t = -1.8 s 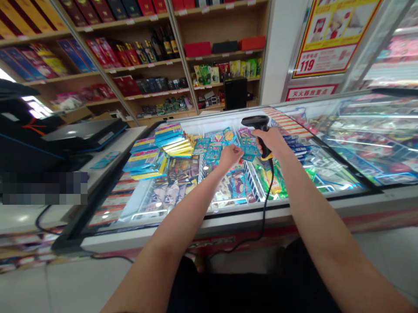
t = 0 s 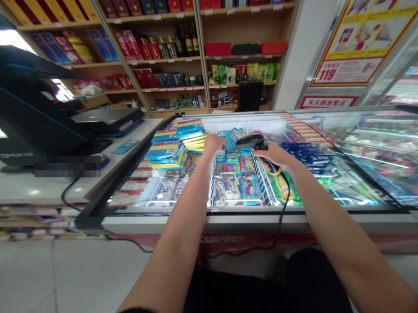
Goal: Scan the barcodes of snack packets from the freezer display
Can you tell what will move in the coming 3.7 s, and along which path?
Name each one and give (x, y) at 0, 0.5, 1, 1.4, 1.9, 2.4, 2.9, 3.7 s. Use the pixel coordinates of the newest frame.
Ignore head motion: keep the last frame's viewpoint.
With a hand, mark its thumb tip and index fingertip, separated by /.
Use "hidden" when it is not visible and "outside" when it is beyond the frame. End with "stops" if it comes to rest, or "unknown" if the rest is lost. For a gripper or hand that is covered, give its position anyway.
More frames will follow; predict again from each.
black barcode scanner: (256, 145) (256, 146) (257, 145) (258, 144) (257, 144) (257, 144) (257, 144) (295, 139)
teal snack packet: (231, 139) (232, 139) (232, 138) (231, 136) (232, 137) (233, 137) (233, 137) (260, 141)
left hand: (225, 141)/(224, 144) (226, 140)/(225, 142) (227, 140)/(226, 143) (225, 139)/(224, 140) (225, 139)/(224, 139) (225, 138)/(224, 139) (226, 138)/(225, 139) (254, 147)/(249, 146)
right hand: (251, 155)/(260, 155) (251, 155)/(260, 157) (251, 154)/(262, 156) (253, 154)/(263, 155) (252, 153)/(263, 156) (252, 154)/(262, 156) (254, 154)/(263, 156) (284, 142)/(290, 145)

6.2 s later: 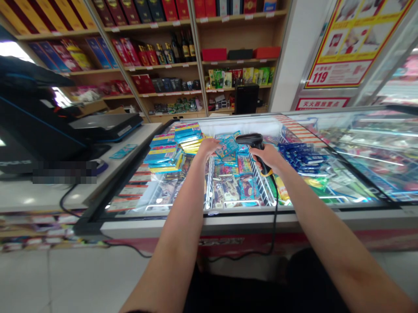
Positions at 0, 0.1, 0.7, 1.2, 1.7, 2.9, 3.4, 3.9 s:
black barcode scanner: (255, 145) (255, 145) (256, 145) (269, 145) (293, 146) (262, 142) (256, 142) (257, 144)
teal snack packet: (227, 145) (227, 145) (228, 145) (240, 144) (266, 147) hidden hidden hidden
left hand: (222, 147)/(222, 143) (222, 147)/(222, 143) (224, 149)/(223, 143) (237, 149)/(234, 146) (261, 147)/(259, 144) (235, 156)/(225, 153) (240, 163)/(226, 150) (225, 149)/(225, 147)
right hand: (248, 152)/(255, 154) (249, 152)/(255, 155) (249, 151)/(255, 155) (261, 150)/(267, 153) (282, 149)/(288, 153) (253, 147)/(260, 149) (248, 148)/(255, 151) (249, 150)/(256, 152)

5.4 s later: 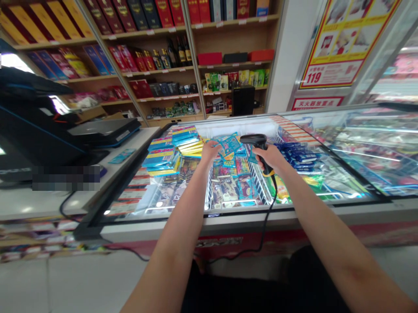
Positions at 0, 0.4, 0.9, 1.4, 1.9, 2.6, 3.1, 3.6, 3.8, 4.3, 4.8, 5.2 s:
black barcode scanner: (259, 145) (276, 147) (292, 145) (288, 144) (254, 138) (255, 141) (255, 142) (252, 145) stops
teal snack packet: (229, 144) (243, 142) (271, 151) (264, 153) hidden hidden hidden hidden hidden hidden hidden hidden
teal snack packet: hidden hidden hidden hidden hidden (225, 146) (227, 156) (225, 154) (224, 152) (222, 150) stops
left hand: (221, 147)/(220, 145) (240, 150)/(233, 146) (262, 150)/(260, 151) (231, 147)/(230, 144) (228, 149)/(219, 145) (229, 152)/(228, 147) (224, 165)/(228, 154) (223, 158)/(218, 154) (221, 156)/(217, 149) (219, 150)/(215, 152) (219, 145)/(215, 147) (219, 145)/(215, 147)
right hand: (251, 151)/(258, 153) (267, 151)/(273, 154) (282, 148)/(287, 152) (277, 147)/(283, 152) (246, 144)/(252, 148) (247, 146)/(253, 150) (247, 147)/(252, 150) (244, 151)/(251, 155) (244, 151)/(251, 155) (244, 152)/(250, 154) (242, 154)/(249, 157) (242, 155)/(250, 157)

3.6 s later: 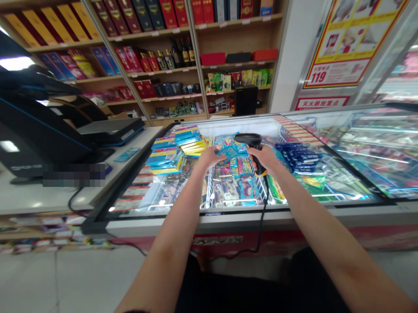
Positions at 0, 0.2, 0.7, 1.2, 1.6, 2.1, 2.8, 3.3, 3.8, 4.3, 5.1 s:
black barcode scanner: (253, 145) (253, 146) (253, 146) (251, 148) (251, 147) (251, 147) (272, 147) (295, 149) (294, 149) (273, 147) (248, 151)
teal snack packet: (227, 154) (226, 151) (224, 149) (223, 147) (223, 148) (223, 147) (242, 147) (270, 153) (271, 154) hidden hidden
left hand: (225, 157)/(219, 154) (223, 155)/(219, 149) (220, 149)/(216, 152) (220, 144)/(217, 146) (221, 144)/(217, 147) (221, 145)/(217, 145) (240, 149)/(232, 149) (262, 145)/(259, 153) unknown
right hand: (245, 150)/(252, 155) (245, 151)/(252, 155) (246, 151)/(251, 154) (243, 154)/(250, 157) (244, 154)/(251, 157) (245, 154)/(251, 157) (263, 152)/(270, 153) (285, 152)/(290, 156) (284, 152)/(289, 156) (263, 151)/(270, 153) (241, 157)/(249, 159)

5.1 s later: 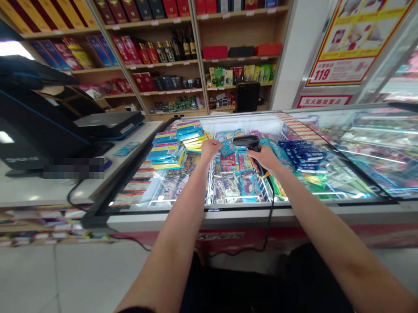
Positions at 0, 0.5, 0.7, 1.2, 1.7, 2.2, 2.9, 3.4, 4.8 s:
black barcode scanner: (251, 147) (249, 150) (248, 150) (248, 150) (268, 147) (306, 142) (294, 144) (248, 143) (251, 147)
teal snack packet: (226, 148) (226, 143) (226, 143) (227, 143) (244, 142) (280, 145) (272, 153) hidden hidden
pink snack packet: (227, 160) (227, 160) (227, 160) (227, 160) (227, 160) (227, 160) (227, 157) (228, 155) (226, 148)
left hand: (221, 145)/(221, 145) (220, 142)/(220, 141) (220, 141)/(220, 141) (220, 141)/(220, 141) (238, 142)/(234, 143) (267, 145)/(268, 145) (238, 145)/(237, 143) (234, 158)/(221, 157) (220, 149)/(219, 145)
right hand: (245, 153)/(253, 156) (244, 158)/(252, 165) (244, 159)/(253, 166) (245, 159)/(253, 165) (260, 154)/(269, 158) (295, 145)/(301, 151) (284, 148)/(289, 152) (243, 151)/(248, 152) (246, 154)/(253, 158)

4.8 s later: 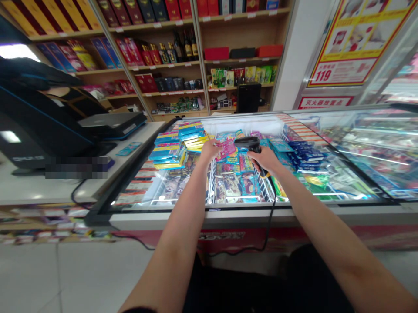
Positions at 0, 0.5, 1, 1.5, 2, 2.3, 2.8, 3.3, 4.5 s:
black barcode scanner: (252, 148) (253, 147) (273, 147) (311, 146) (304, 146) (280, 144) (237, 144) (240, 146) (241, 148)
pink snack packet: (227, 149) (227, 148) (240, 145) (274, 142) stops
stack of yellow and blue packets: (193, 136) (193, 136) (193, 136) (193, 136) (193, 136) (193, 136) (193, 136) (197, 139) (206, 148)
left hand: (221, 149)/(220, 145) (221, 149)/(220, 146) (238, 146)/(234, 146) (269, 145)/(266, 144) (264, 146)/(262, 144) (250, 145)/(249, 140) (199, 134)/(199, 130) (200, 123)/(191, 125) (213, 164)/(195, 148)
right hand: (247, 155)/(254, 158) (247, 155)/(253, 158) (264, 152)/(271, 154) (300, 148)/(304, 154) (294, 149)/(297, 154) (270, 147)/(275, 152) (229, 147)/(235, 152) (231, 149)/(237, 153) (233, 150)/(237, 154)

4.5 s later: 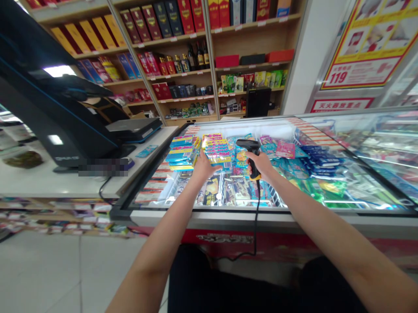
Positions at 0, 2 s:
black barcode scanner: (252, 151) (270, 157)
left hand: (223, 167)/(207, 151) (232, 146)/(230, 139)
right hand: (244, 154)/(248, 157) (264, 159)/(269, 167)

